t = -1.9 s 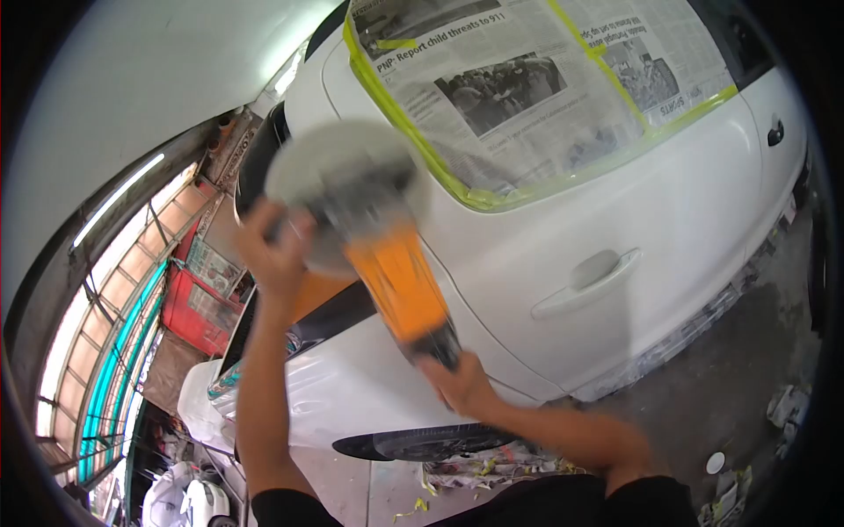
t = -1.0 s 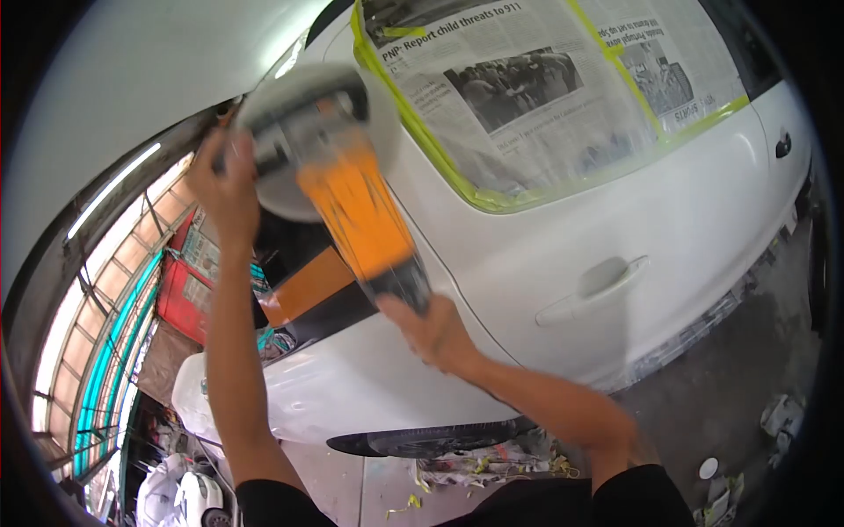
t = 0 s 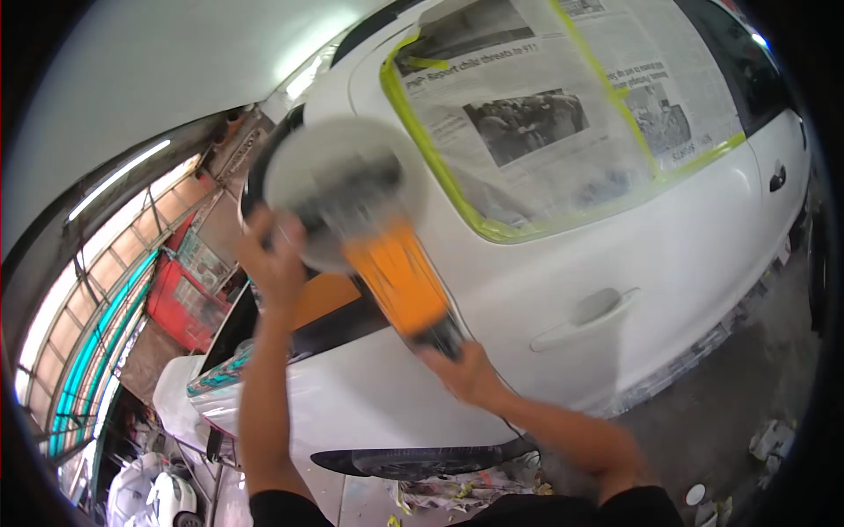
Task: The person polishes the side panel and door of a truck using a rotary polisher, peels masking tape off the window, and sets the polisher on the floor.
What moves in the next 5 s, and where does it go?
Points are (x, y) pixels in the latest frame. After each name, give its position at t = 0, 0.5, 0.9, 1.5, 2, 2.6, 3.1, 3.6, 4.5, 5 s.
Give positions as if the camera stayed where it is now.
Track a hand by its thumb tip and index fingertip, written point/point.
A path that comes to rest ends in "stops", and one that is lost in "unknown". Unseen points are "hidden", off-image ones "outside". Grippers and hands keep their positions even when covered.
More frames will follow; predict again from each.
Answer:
orange rotary polisher: (373, 237) (331, 199) (334, 240) (285, 151) (386, 332) (422, 315) (407, 334) (521, 313) (496, 293) (420, 349)
left hand: (283, 215)/(283, 220) (243, 160)/(234, 176) (257, 198)/(241, 201) (217, 83)/(220, 103) (355, 363)/(324, 343) (398, 348)/(362, 312) (401, 392)/(364, 363) (610, 325)/(581, 271) (518, 381)/(486, 353) (420, 429)/(375, 405)
right hand: (421, 350)/(437, 366) (377, 301)/(403, 326) (380, 338)/(406, 365) (316, 216)/(351, 260) (431, 431)/(435, 430) (411, 418)/(415, 426) (357, 425)/(366, 425) (430, 364)/(433, 362) (390, 402)/(396, 388) (439, 449)/(443, 436)

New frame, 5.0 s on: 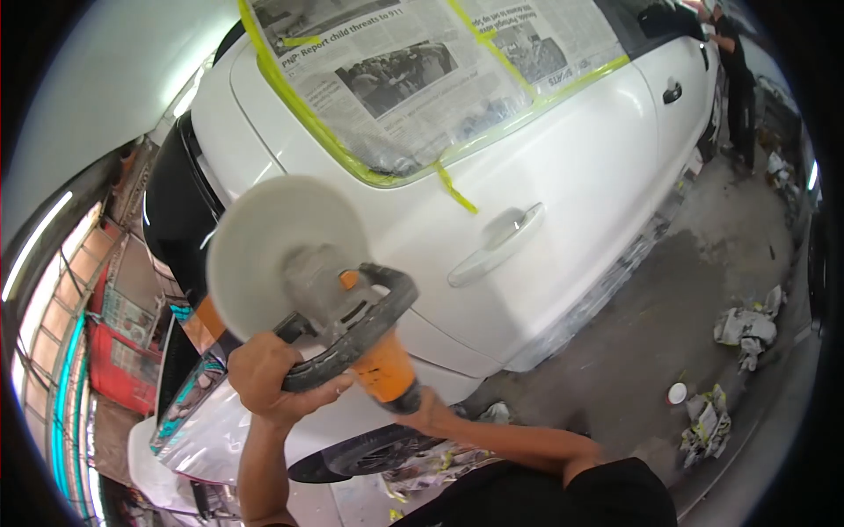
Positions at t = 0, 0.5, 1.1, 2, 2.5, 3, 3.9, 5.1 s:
orange rotary polisher: (336, 303) (633, 237) (715, 200) (700, 165) (716, 175) (686, 190) (504, 231) (510, 207)
strip of yellow-green masking tape: (455, 190) (426, 203) (475, 153) (436, 149) (444, 150) stops
left hand: (354, 371)/(301, 357) (420, 198)/(411, 199) (441, 156)/(439, 156) (418, 152)/(429, 143) (439, 168)/(451, 156) (425, 466)/(435, 456) (454, 254)/(427, 242) (473, 206)/(438, 198)
right hand: (394, 409)/(393, 396) (609, 374)/(620, 366) (679, 333)/(701, 314) (675, 298)/(691, 283) (675, 306)/(691, 288) (643, 326)/(650, 320) (640, 287)/(635, 266) (661, 256)/(662, 229)

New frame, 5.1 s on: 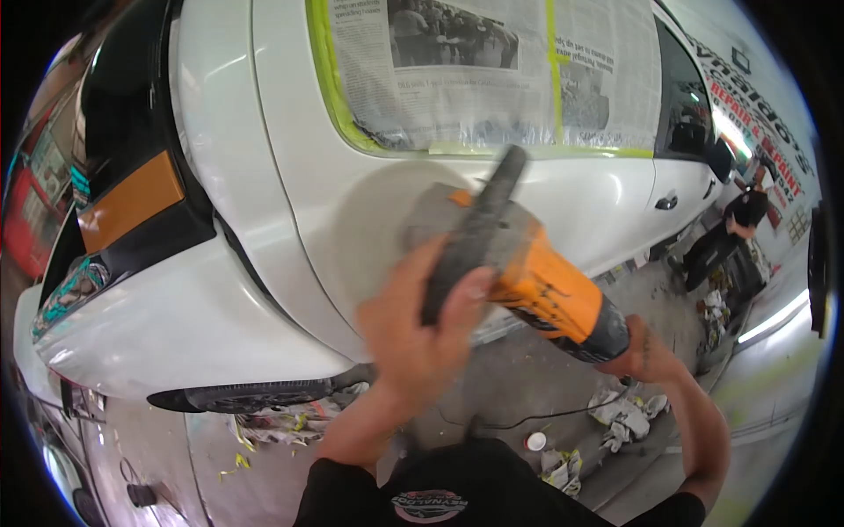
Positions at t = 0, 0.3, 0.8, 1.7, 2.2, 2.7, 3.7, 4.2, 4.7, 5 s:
orange rotary polisher: (498, 257) (581, 223) (447, 255) (531, 232) (580, 221) (478, 247) (432, 239) (429, 246) (394, 254) (308, 262)
left hand: (486, 267)/(446, 231) (589, 222)/(571, 192) (403, 287)/(357, 251) (538, 232)/(506, 184) (589, 207)/(569, 173) (440, 284)/(400, 236) (405, 278)/(360, 233) (373, 311)/(326, 271) (320, 327)/(279, 287) (240, 351)/(205, 317)
right hand: (603, 365)/(614, 338) (647, 345)/(662, 320) (587, 363)/(584, 323) (633, 349)/(647, 310) (663, 336)/(672, 307) (605, 358)/(621, 335) (566, 347)/(575, 327) (577, 351)/(590, 311) (580, 340)/(596, 304) (527, 355)/(545, 326)

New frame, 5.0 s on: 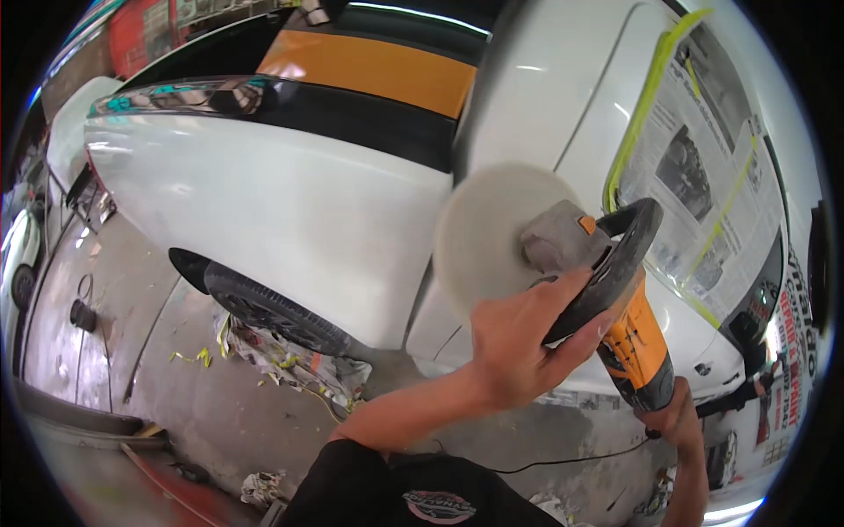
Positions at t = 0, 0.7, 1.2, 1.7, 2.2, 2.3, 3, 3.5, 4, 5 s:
orange rotary polisher: (587, 270) (589, 231) (639, 215) (699, 299) (699, 317) (696, 319) (703, 321) (674, 406) (688, 425) (582, 268)
left hand: (598, 314)/(585, 269) (562, 271)/(528, 261) (668, 283)/(663, 224) (372, 116)/(296, 81) (471, 178)/(415, 125) (475, 201)/(436, 152) (463, 218)/(462, 176) (379, 147)/(365, 99) (400, 183)/(409, 139) (543, 271)/(505, 268)
right hand: (642, 409)/(656, 396) (656, 373)/(676, 355) (598, 380)/(606, 384) (575, 417)/(583, 411) (601, 424)/(605, 423) (611, 422)/(616, 421) (627, 411)/(630, 409) (544, 453)/(553, 450) (515, 466)/(524, 463) (588, 434)/(602, 429)

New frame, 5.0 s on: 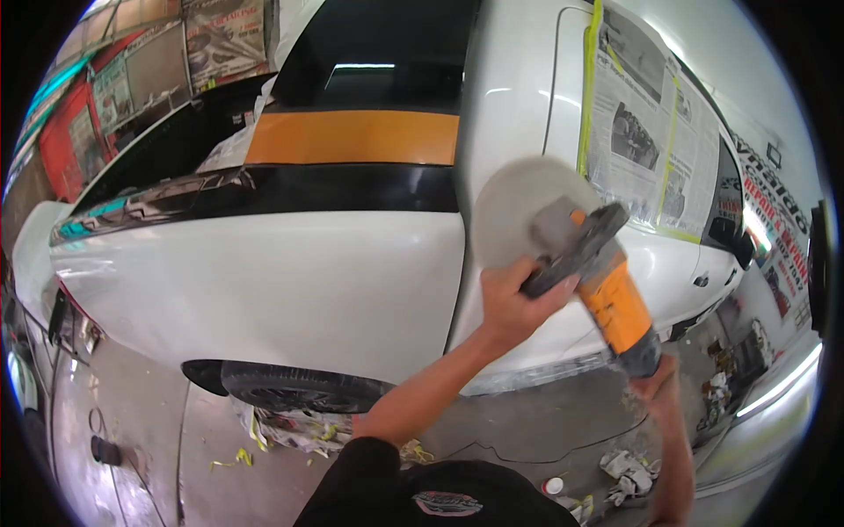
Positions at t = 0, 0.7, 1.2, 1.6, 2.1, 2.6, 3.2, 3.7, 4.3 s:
orange rotary polisher: (587, 257) (590, 182) (587, 205) (607, 73) (587, 176) (580, 203) (567, 249) (564, 255) (603, 169)
left hand: (573, 274)/(544, 282) (564, 215)/(540, 230) (566, 243)/(543, 267) (569, 62)/(551, 94) (559, 205)/(542, 230) (544, 255)/(533, 269) (536, 299)/(519, 319) (535, 309)/(522, 328) (587, 182)/(569, 198)
right hand: (635, 372)/(643, 364) (694, 288)/(701, 243) (710, 289)/(718, 265) (725, 203)/(738, 185) (718, 268)/(724, 223) (727, 280)/(729, 233) (726, 299)/(723, 250) (722, 306)/(721, 262) (719, 271)/(729, 236)

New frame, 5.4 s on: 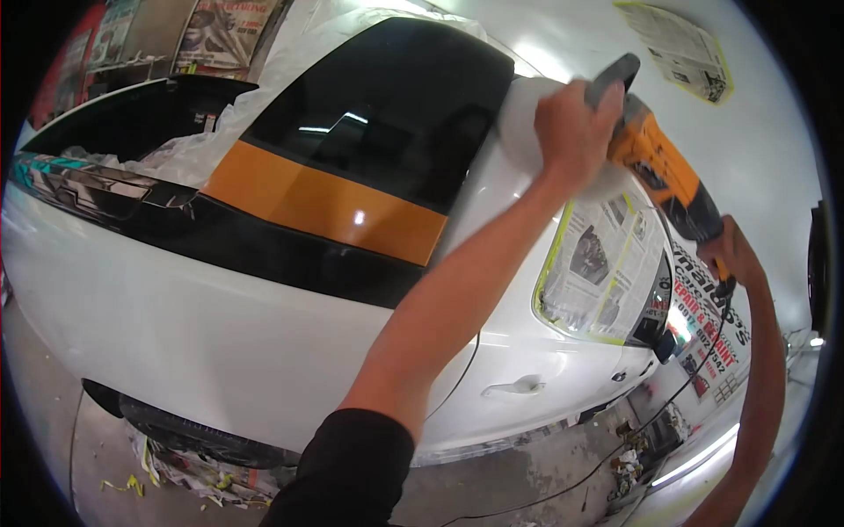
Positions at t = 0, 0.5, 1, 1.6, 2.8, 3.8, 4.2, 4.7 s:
orange rotary polisher: (630, 145) (605, 281) (644, 195) (625, 201) (534, 322) (555, 293) (539, 316) (570, 382)
left hand: (620, 89)/(595, 106) (627, 285)/(601, 286) (661, 139)/(631, 141) (655, 137)/(618, 116) (580, 340)/(589, 313) (612, 319)/(610, 281) (589, 346)/(600, 318) (609, 375)/(588, 374)
right hand: (717, 222)/(716, 235) (658, 367)/(671, 348) (672, 284)/(656, 308) (558, 313)/(551, 321) (457, 440)/(450, 432) (439, 412)/(433, 412) (425, 425)/(421, 427) (553, 473)/(551, 470)

